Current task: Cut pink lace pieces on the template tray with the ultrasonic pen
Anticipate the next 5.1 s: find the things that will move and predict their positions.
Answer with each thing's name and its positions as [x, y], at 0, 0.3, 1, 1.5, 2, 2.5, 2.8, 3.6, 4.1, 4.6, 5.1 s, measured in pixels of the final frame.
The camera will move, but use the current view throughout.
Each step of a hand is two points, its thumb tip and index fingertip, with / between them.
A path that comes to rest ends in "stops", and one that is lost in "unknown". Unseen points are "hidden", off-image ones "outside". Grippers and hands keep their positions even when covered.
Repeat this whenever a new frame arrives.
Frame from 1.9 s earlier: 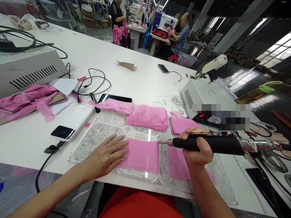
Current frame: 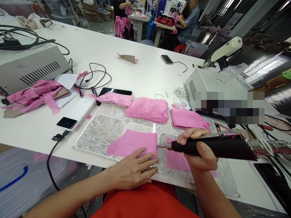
black ultrasonic cutting pen: [216, 147] [224, 156] [219, 155] [193, 134] [188, 132] [176, 128] [174, 129] [151, 129] [148, 132] [141, 135] [128, 142]
left hand: [152, 180]/[157, 171] [152, 181]/[158, 171] [153, 183]/[157, 171] [121, 150]/[128, 144] [118, 150]/[125, 143] [112, 156]/[119, 149] [112, 159]/[119, 150] [108, 166]/[115, 156] [105, 170]/[111, 160] [103, 173]/[109, 162] [104, 172]/[109, 161]
right hand: [199, 143]/[194, 138] [206, 152]/[199, 145] [203, 150]/[196, 143] [178, 128]/[176, 124] [175, 127]/[172, 124] [164, 124]/[162, 121] [162, 124]/[160, 122] [139, 125]/[138, 122] [136, 129]/[135, 125] [129, 132]/[128, 129] [118, 138]/[116, 134]

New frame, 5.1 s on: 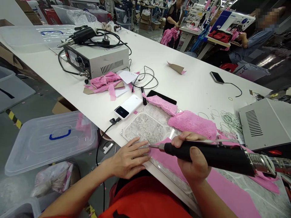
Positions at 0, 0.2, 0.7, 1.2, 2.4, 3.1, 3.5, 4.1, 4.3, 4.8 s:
black ultrasonic cutting pen: [210, 156] [213, 156] outside outside outside outside outside outside outside outside
left hand: [144, 166]/[151, 159] [143, 165]/[152, 159] [175, 174]/[190, 176] [225, 196]/[227, 187] [222, 198]/[224, 184] [224, 194]/[227, 185] outside/[259, 210] outside/[258, 210] outside/[259, 209] [253, 217]/[258, 208]
right hand: [192, 146]/[190, 141] [188, 145]/[188, 143] outside outside outside outside outside outside outside outside

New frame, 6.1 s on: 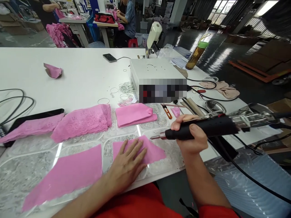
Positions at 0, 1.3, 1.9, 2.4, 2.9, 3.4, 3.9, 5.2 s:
black ultrasonic cutting pen: [205, 128] [222, 148] [202, 144] [196, 144] [182, 140] [169, 144] [145, 145] [105, 159]
left hand: [145, 163]/[148, 150] [145, 168]/[149, 154] [145, 168]/[148, 153] [146, 170]/[148, 154] [148, 170]/[147, 153] [133, 173]/[133, 155] [119, 173]/[121, 158] [111, 191]/[114, 175]
right hand: [190, 127]/[185, 123] [209, 145]/[201, 140] [194, 140]/[189, 135] [190, 140]/[186, 135] [179, 135]/[175, 131] [173, 137]/[168, 132] [155, 135]/[151, 129] [133, 142]/[131, 137]

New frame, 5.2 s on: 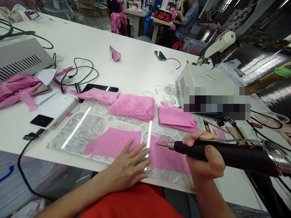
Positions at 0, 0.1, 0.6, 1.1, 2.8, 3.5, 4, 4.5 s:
black ultrasonic cutting pen: [224, 154] [218, 154] [207, 152] [215, 163] outside [217, 182] stops
pink lace piece: [114, 143] [114, 143] [114, 143] [114, 143] [114, 143] [114, 143] [114, 143] [113, 151]
pink lace piece: [169, 156] [169, 156] [169, 156] [169, 156] [169, 156] [159, 141] [123, 142] [117, 147]
left hand: [147, 173]/[152, 162] [146, 175]/[151, 163] [146, 176]/[152, 164] [144, 178]/[151, 169] unknown
right hand: [206, 146]/[201, 139] [202, 147]/[197, 140] [192, 145]/[189, 140] [199, 157]/[192, 149] [270, 170]/[270, 164] [155, 160]/[159, 160] [136, 155]/[127, 156] [135, 163]/[125, 161]

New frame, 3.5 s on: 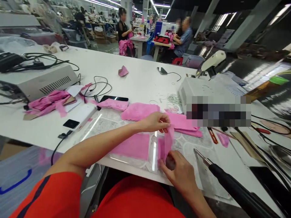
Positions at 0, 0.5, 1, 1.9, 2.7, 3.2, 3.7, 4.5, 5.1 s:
pink lace piece: [132, 147] [132, 147] [127, 150] [125, 110] hidden hidden hidden hidden hidden
pink lace piece: [166, 144] [134, 143] [130, 147] [122, 107] [104, 104] stops
pink lace piece: hidden hidden hidden hidden [136, 111] [139, 112] [140, 109] [133, 138] [131, 135]
left hand: [170, 126]/[167, 127] [112, 139]/[111, 140] [99, 151]/[107, 151] [102, 97]/[103, 100] [121, 119]/[121, 115] [127, 109]/[127, 113] [127, 109]/[125, 112] [136, 150]/[136, 149] [139, 146]/[142, 148]
right hand: [163, 159]/[166, 159] [147, 152]/[138, 153] [145, 159]/[137, 157] [133, 101]/[136, 106] [146, 114]/[144, 113] [147, 119]/[147, 116] [156, 113]/[153, 113] [151, 147]/[147, 144] [200, 130]/[199, 122]

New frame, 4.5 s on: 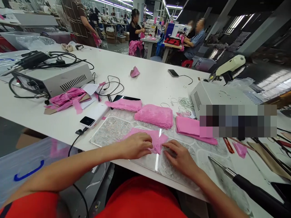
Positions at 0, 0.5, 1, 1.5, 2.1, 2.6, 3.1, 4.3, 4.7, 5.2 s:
orange thread snips: [229, 145] [229, 145] [229, 139] [228, 133] [165, 149] [162, 151] [162, 149] [160, 148] stops
left hand: [151, 151]/[151, 150] [154, 148]/[156, 149] [149, 145]/[153, 145] [147, 146]/[151, 146] [154, 150]/[155, 147] [154, 150]/[155, 148] [154, 148]/[155, 149] stops
right hand: [166, 150]/[161, 146] [220, 137]/[217, 128] [220, 132]/[227, 132] [227, 125]/[232, 131] [167, 149]/[162, 146] [163, 152]/[165, 156] [163, 151]/[166, 156] [162, 149]/[164, 158] [162, 149]/[167, 161] [162, 150]/[167, 161]

